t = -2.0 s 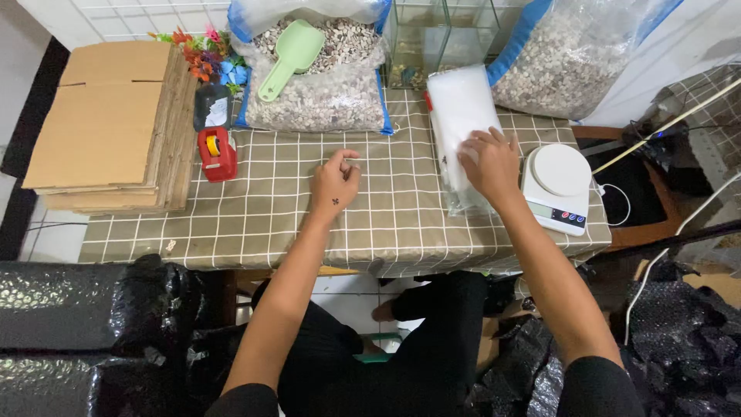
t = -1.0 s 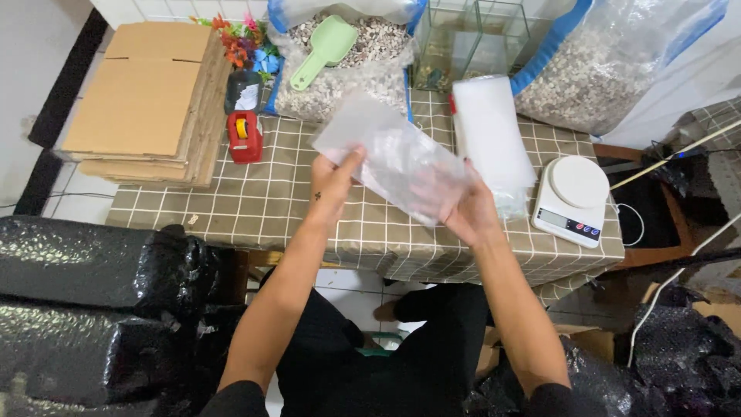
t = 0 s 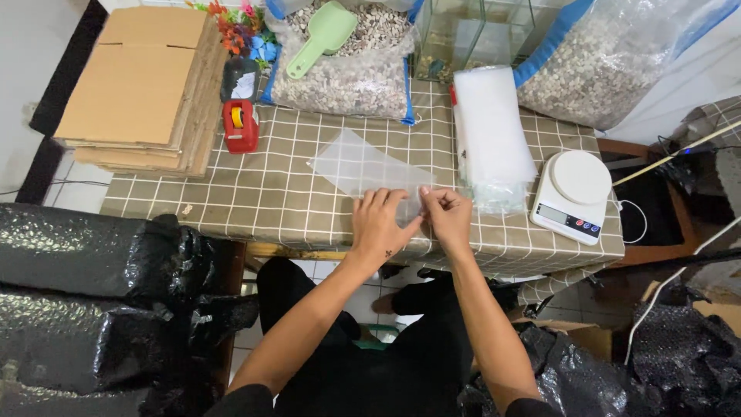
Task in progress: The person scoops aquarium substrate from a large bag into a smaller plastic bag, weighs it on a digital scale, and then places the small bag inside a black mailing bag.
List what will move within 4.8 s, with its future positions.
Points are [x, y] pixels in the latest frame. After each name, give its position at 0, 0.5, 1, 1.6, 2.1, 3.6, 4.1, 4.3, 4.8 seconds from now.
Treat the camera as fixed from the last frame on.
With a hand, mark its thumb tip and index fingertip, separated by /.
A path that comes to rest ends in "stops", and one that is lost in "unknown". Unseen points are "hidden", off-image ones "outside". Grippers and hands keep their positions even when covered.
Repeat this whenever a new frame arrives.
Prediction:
light green plastic scoop: [325, 35] [325, 35] [325, 35] [330, 29] [358, 21] [332, 41] [330, 34] [330, 34] [340, 36]
left hand: [419, 222]/[406, 199] [389, 202]/[393, 194] [409, 217]/[395, 181] [333, 61]/[303, 31] [339, 23]/[316, 48] [326, 28]/[298, 30] [329, 28]/[313, 1] [332, 23]/outside [348, 21]/outside
right hand: [424, 188]/[423, 194] [415, 195]/[439, 180] [419, 192]/[420, 184] [414, 189]/[419, 188] [414, 189]/[418, 189] [418, 190]/[423, 188] [420, 194]/[419, 193] stops

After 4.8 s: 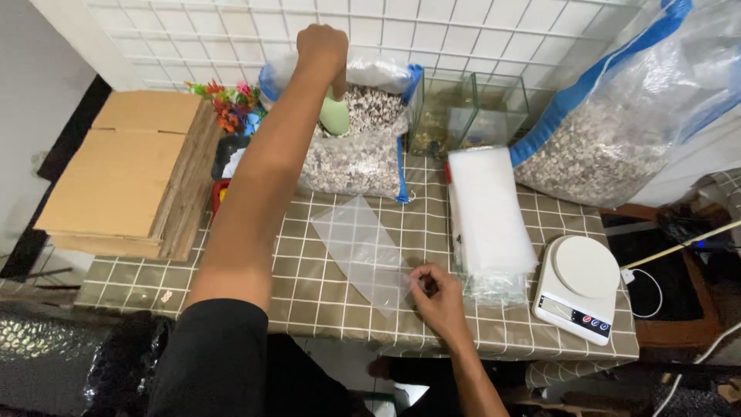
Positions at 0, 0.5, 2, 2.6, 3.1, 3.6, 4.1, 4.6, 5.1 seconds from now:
small clear plastic bag: [361, 251] [362, 253] [395, 259] [382, 240] [378, 246] [384, 253] [386, 254] [399, 254] [394, 252]
light green plastic scoop: [333, 112] [323, 121] [307, 143] [309, 252] [306, 300] [335, 244] [368, 196] [315, 107] [329, 117]
left hand: [341, 98]/[330, 61] [332, 127]/[313, 114] [311, 166]/[292, 154] [286, 289]/[270, 270] [287, 338]/[267, 315] [320, 271]/[305, 255] [363, 200]/[319, 184] [288, 133]/[286, 103] [334, 154]/[306, 113]
right hand: [407, 278]/[408, 278] [405, 279]/[408, 279] [422, 282]/[409, 258] [373, 263]/[364, 230] [357, 287]/[345, 245] [365, 270]/[358, 218] [396, 238]/[397, 184] [422, 228]/[410, 202] [417, 221]/[446, 252]

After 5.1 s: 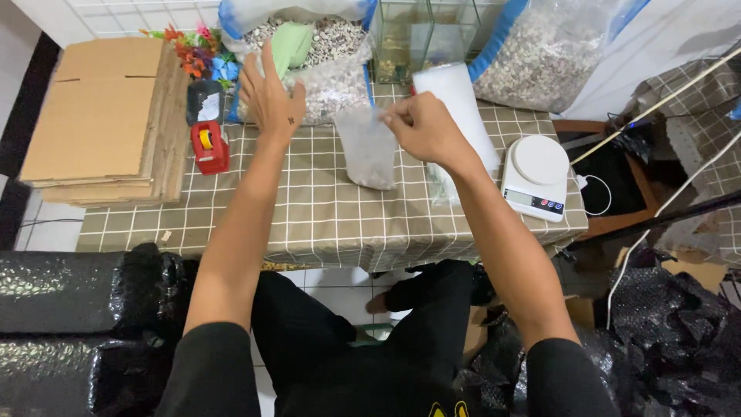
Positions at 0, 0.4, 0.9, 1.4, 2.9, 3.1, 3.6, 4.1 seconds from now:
small clear plastic bag: [367, 147] [420, 141] [570, 166] [688, 249] [344, 101] [318, 60] [311, 8] [319, 18]
left hand: [300, 83]/[267, 39] [328, 138]/[327, 118] [449, 174]/[467, 175] [526, 218]/[535, 205] [345, 137]/[352, 135] [322, 80]/[331, 83] [301, 2]/[317, 8] [312, 7]/[311, 2]
right hand: [384, 117]/[411, 136] [444, 83]/[429, 89] [631, 110]/[613, 105] outside/[740, 202] [407, 119]/[403, 120] [379, 173]/[377, 163] stops

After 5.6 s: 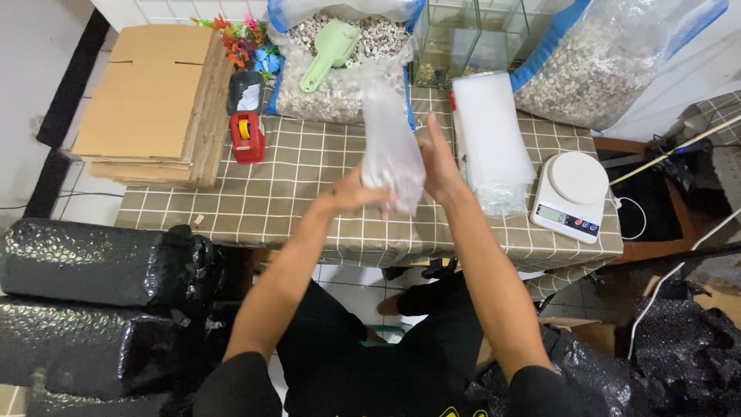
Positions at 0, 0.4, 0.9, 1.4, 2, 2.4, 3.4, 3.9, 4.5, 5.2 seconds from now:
small clear plastic bag: [391, 148] [429, 188] [463, 212] [442, 192] [435, 199] [427, 195] [402, 185] [405, 185] [422, 175] [456, 158]
left hand: [409, 205]/[403, 165] [409, 242]/[427, 188] [473, 250]/[457, 177] [445, 216]/[436, 172] [415, 186]/[425, 156] [410, 163]/[426, 132] [391, 148]/[405, 120] [387, 146]/[399, 124] [400, 126]/[426, 104] [448, 117]/[473, 91]
right hand: [431, 110]/[384, 140] [455, 150]/[440, 149] [493, 161]/[471, 168] [444, 167]/[427, 185] [454, 171]/[446, 143] [454, 180]/[442, 162] [426, 178]/[433, 176] [439, 152]/[445, 176] [469, 161]/[472, 161] [433, 172]/[443, 147]

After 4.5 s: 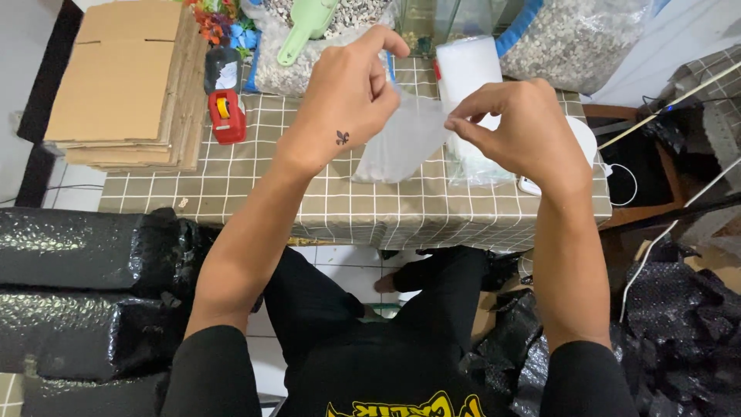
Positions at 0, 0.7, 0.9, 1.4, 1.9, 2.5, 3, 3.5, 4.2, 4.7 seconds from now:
small clear plastic bag: [403, 139] [438, 121] [461, 119] [631, 88] [632, 98] [625, 103] [636, 96] [633, 97] [642, 84] [640, 81]
light green plastic scoop: [308, 20] [308, 20] [308, 20] [308, 20] [308, 20] [308, 20] [308, 20] [308, 20] [309, 17] [299, 5]
left hand: [378, 88]/[402, 63] [424, 72]/[448, 42] [443, 38]/[446, 13] [344, 138]/[346, 131] [345, 152]/[347, 151] [346, 153]/[347, 149] [346, 153]/[346, 148] [346, 154]/[347, 148] [302, 56]/[272, 28] [276, 36]/[267, 2]
right hand: [450, 123]/[454, 123] [417, 139]/[426, 114] [445, 130]/[456, 127] [618, 85]/[613, 94] [621, 94]/[620, 102] [627, 105]/[628, 113] [650, 99]/[731, 66] [666, 84]/[671, 83] [695, 74]/[658, 111] [678, 100]/[662, 88]

